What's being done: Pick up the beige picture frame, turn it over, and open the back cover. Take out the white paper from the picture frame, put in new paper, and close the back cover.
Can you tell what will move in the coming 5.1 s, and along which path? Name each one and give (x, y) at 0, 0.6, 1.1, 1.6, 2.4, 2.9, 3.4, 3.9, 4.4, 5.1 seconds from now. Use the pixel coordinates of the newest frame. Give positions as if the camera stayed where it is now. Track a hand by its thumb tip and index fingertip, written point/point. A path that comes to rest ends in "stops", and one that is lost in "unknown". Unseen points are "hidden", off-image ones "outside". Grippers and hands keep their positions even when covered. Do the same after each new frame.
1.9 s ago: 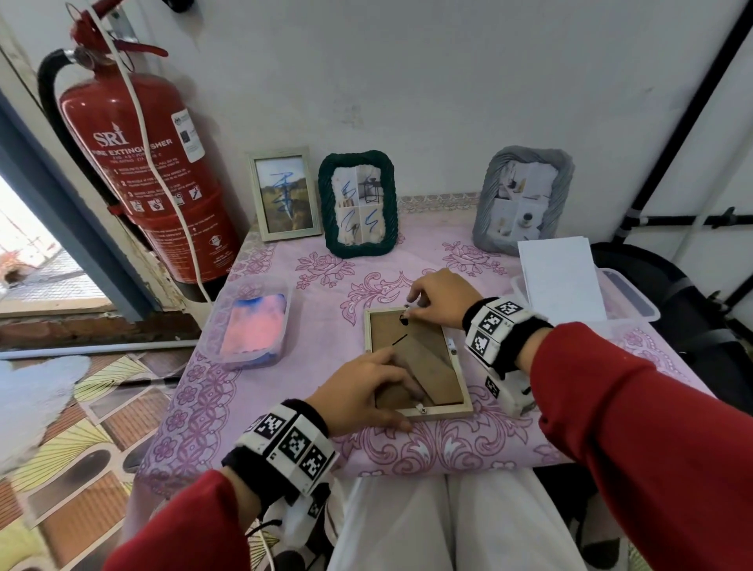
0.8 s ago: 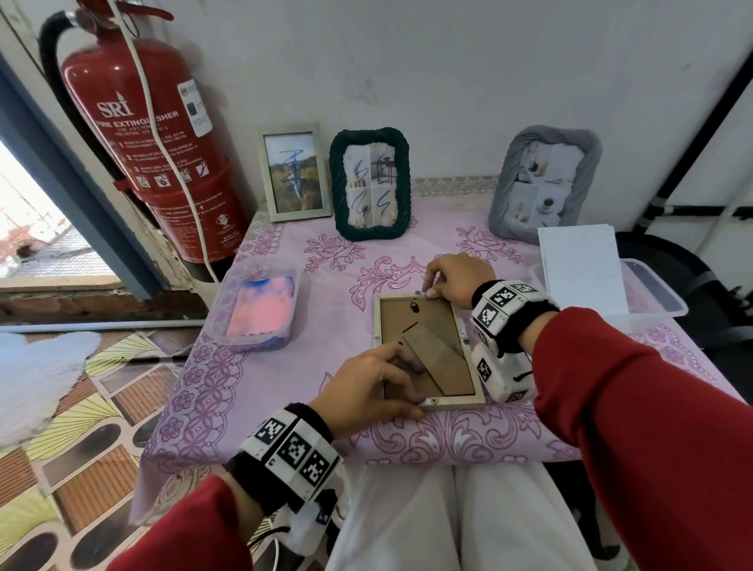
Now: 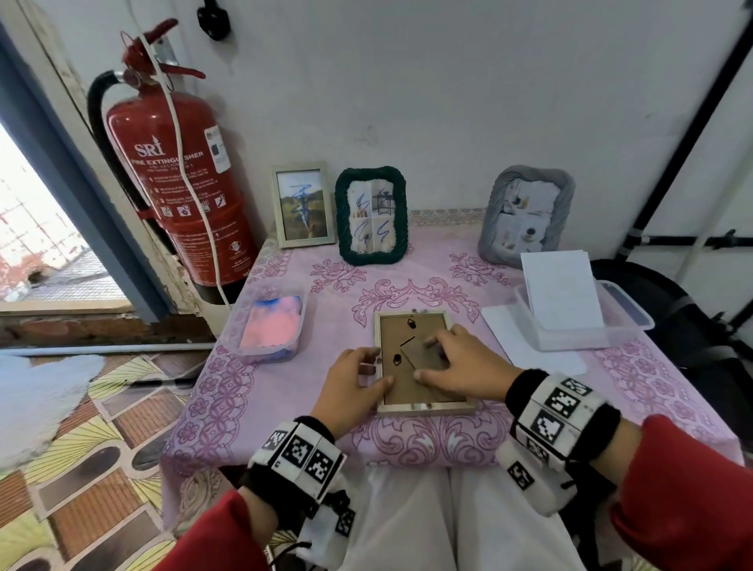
beige picture frame: (424, 361) (423, 362) (427, 362) (423, 361) (425, 361) (425, 361) (426, 361) (427, 369) (440, 341) (440, 341)
brown back cover with stand: (421, 359) (420, 353) (409, 345) (338, 354) (339, 362) (337, 354) stops
white paper with rounded corners: hidden (438, 363) (438, 363) (438, 363) (438, 363) (434, 353) (434, 352) (441, 331) (468, 316) (530, 331)
left hand: (389, 375)/(379, 345) (399, 371)/(383, 349) (385, 368)/(380, 345) (308, 381)/(305, 356) (356, 367)/(354, 345) (408, 348)/(385, 318) (412, 346)/(388, 314) (406, 354)/(397, 280) (444, 338)/(407, 274) (512, 352)/(475, 295)
right hand: (415, 375)/(423, 342) (424, 370)/(433, 340) (453, 360)/(454, 339) (457, 365)/(457, 343) (457, 366)/(458, 346) (456, 366)/(457, 347) (457, 365)/(458, 347) (459, 363)/(458, 347) (563, 333)/(550, 305) (601, 332)/(589, 324)

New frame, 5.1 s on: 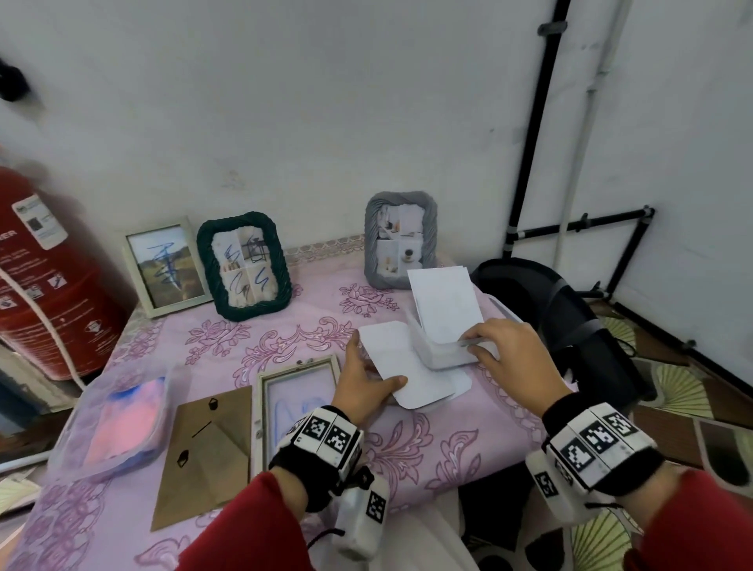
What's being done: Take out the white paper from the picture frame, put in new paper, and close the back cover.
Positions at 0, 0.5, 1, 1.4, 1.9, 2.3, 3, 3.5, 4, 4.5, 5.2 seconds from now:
rectangular photo sheet with white back: (446, 306) (446, 306) (440, 315) (438, 317) (443, 311) (451, 304) (394, 269) (321, 372) (303, 410) (301, 419) (300, 425)
left hand: (399, 385)/(358, 332) (418, 387)/(380, 344) (390, 334)/(385, 319) (415, 306)/(397, 290) (415, 299)/(401, 294) (421, 295)/(405, 277) (363, 288)/(358, 279) (287, 391)/(275, 347) (276, 437)/(262, 386) (274, 445)/(260, 396) (255, 433)/(247, 404)
right hand: (472, 347)/(461, 342) (473, 359)/(458, 358) (475, 320)/(462, 314) (464, 316)/(474, 288) (484, 308)/(481, 293) (489, 296)/(488, 289) (434, 269)/(439, 248) (355, 372)/(348, 332) (338, 416)/(331, 359) (337, 424)/(333, 376) (341, 416)/(338, 376)

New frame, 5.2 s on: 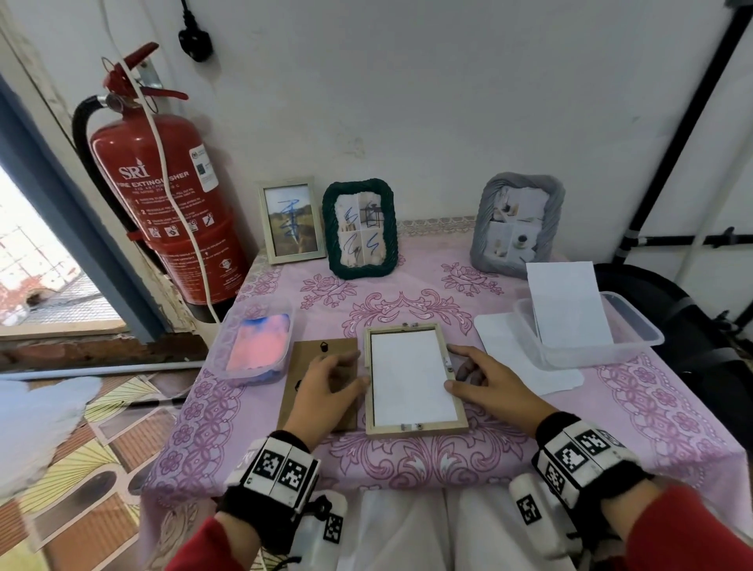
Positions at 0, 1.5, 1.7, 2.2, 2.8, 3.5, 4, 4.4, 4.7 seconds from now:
brown back cover with stand: (320, 383) (327, 336) (361, 351) (405, 371) (411, 376) stops
left hand: (367, 376)/(361, 350) (308, 332)/(298, 309) (339, 347)/(327, 325) (382, 372)/(369, 354) (392, 384)/(373, 362) (364, 362)/(363, 358) (367, 361)/(363, 357) (378, 364)/(360, 359) (381, 365)/(359, 359)
right hand: (445, 381)/(444, 344) (446, 384)/(446, 348) (445, 384)/(447, 348) (445, 384)/(447, 348) (445, 383)/(447, 350) (448, 350)/(450, 356) (442, 352)/(454, 356) (437, 353)/(451, 352) (431, 356)/(449, 352)

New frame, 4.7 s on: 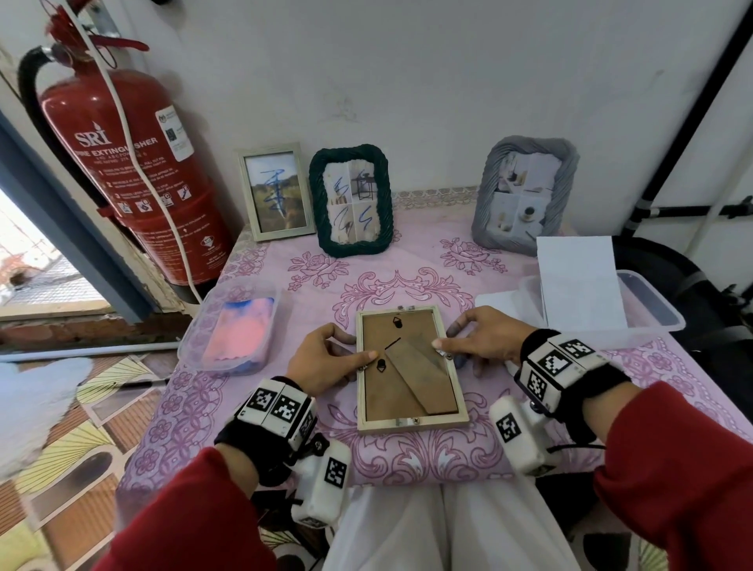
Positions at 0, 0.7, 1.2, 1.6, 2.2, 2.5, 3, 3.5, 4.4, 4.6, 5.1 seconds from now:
left hand: (374, 353)/(351, 346) (369, 355)/(355, 347) (371, 356)/(355, 347) (366, 350)/(354, 349) (374, 358)/(356, 348) (371, 345)/(357, 348) (392, 426)/(359, 340) (398, 426)/(359, 342) (403, 416)/(366, 352) (404, 410)/(364, 354) (409, 404)/(365, 353)
right hand: (429, 342)/(448, 338) (433, 348)/(448, 336) (430, 354)/(445, 330) (434, 347)/(443, 335) (433, 356)/(442, 337) (430, 353)/(440, 336) (430, 362)/(438, 334) (422, 328)/(417, 299) (433, 332)/(417, 321) (435, 332)/(416, 315) (435, 334)/(411, 318)

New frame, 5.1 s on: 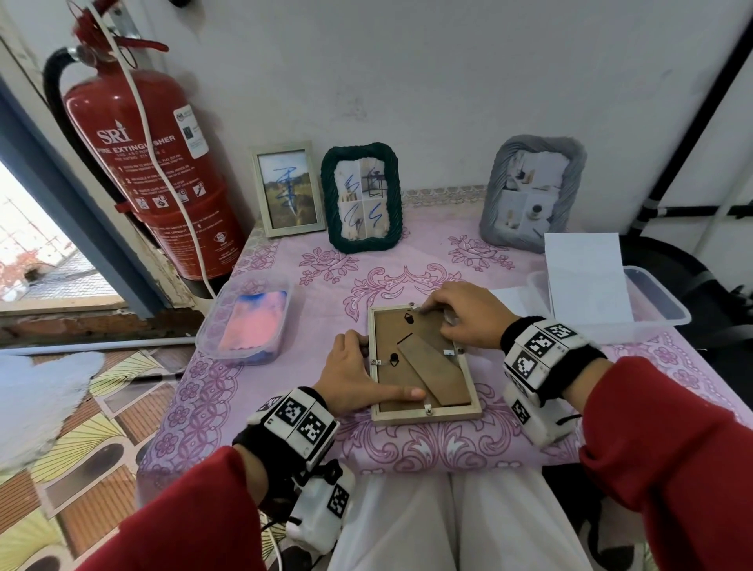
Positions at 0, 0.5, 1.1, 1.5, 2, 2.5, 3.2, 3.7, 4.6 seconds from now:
beige picture frame: (421, 361) (421, 362) (421, 363) (423, 364) (427, 315) (464, 228) (449, 262) (423, 291) (418, 348)
brown back cover with stand: (421, 360) (421, 360) (421, 360) (421, 360) (431, 315) hidden hidden hidden hidden
rectangular photo sheet with white back: hidden hidden hidden hidden hidden hidden (525, 173) (446, 261) (424, 344)
left hand: (418, 393)/(375, 345) (419, 393)/(374, 344) (391, 358)/(376, 338) (385, 366)/(374, 353) (404, 332)/(386, 286) (462, 297)/(455, 238) (377, 251)/(382, 209) (369, 299)/(369, 269) (368, 352)/(366, 331)
right hand: (444, 326)/(420, 312) (445, 325)/(416, 310) (452, 330)/(427, 316) (451, 348)/(434, 330) (453, 300)/(441, 278) (462, 205)/(492, 197) (534, 189)/(525, 178) (455, 312)/(473, 252) (441, 364)/(451, 317)

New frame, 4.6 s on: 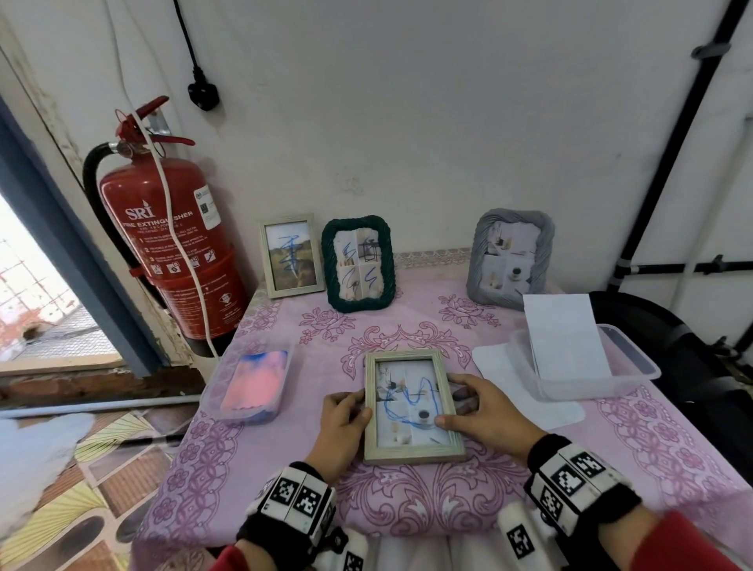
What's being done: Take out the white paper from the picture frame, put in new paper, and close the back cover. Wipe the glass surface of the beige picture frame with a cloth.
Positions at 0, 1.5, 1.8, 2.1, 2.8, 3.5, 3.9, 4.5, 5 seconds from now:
rectangular photo sheet with white back: (411, 403) (427, 413) stops
pink and blue cloth: (255, 383) (265, 326) (359, 339) (420, 387) (413, 394) (403, 404) (410, 424) (401, 402) (417, 433)
left hand: (364, 409)/(363, 389) (264, 341)/(264, 313) (354, 354)/(354, 322) (420, 389)/(416, 365) (418, 428)/(409, 363) (382, 453)/(378, 363) stops
right hand: (434, 421)/(442, 374) (440, 416)/(437, 369) (441, 419)/(442, 370) (441, 419)/(439, 375) (441, 419)/(440, 373) (392, 396)/(388, 386) (409, 421)/(403, 423) (393, 393)/(388, 390) (415, 435)/(410, 432)

